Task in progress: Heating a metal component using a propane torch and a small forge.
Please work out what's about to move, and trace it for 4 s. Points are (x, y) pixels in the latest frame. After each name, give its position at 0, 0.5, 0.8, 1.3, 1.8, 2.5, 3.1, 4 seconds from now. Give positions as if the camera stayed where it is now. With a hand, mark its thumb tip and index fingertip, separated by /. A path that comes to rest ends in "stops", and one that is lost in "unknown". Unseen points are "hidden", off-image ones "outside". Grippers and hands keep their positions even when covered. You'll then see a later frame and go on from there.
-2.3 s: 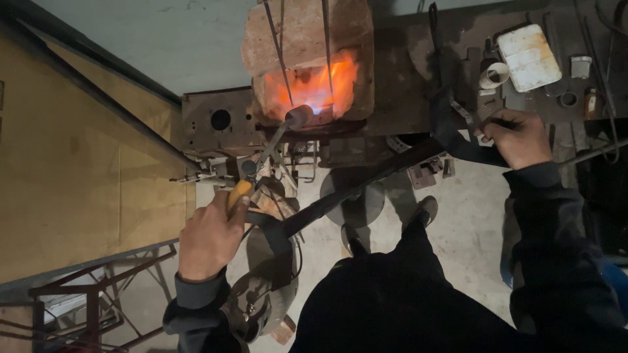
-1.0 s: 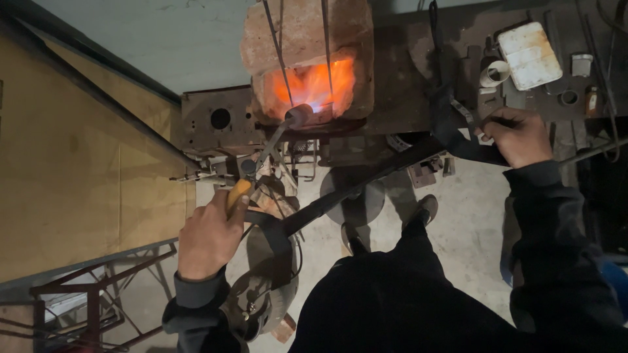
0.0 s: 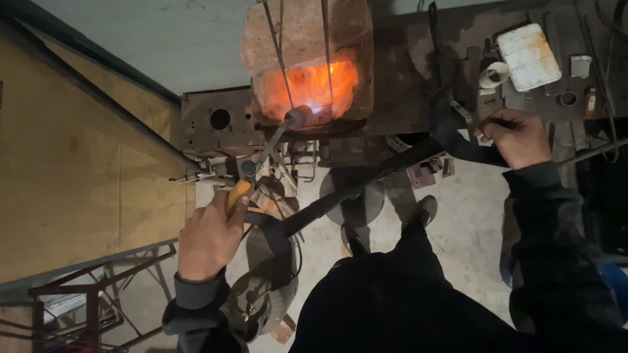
left hand: (241, 205)/(231, 205) (242, 206)/(231, 205) (243, 206)/(230, 204) (243, 205)/(230, 205) (243, 205)/(231, 202) (242, 206)/(231, 201) (246, 203)/(230, 193) (251, 190)/(233, 197)
right hand: (490, 130)/(482, 128) (491, 131)/(480, 130) (491, 130)/(481, 129) (491, 130)/(481, 130) (491, 130)/(482, 129) (490, 129)/(484, 127) (491, 129)/(485, 124) (488, 114)/(484, 109)

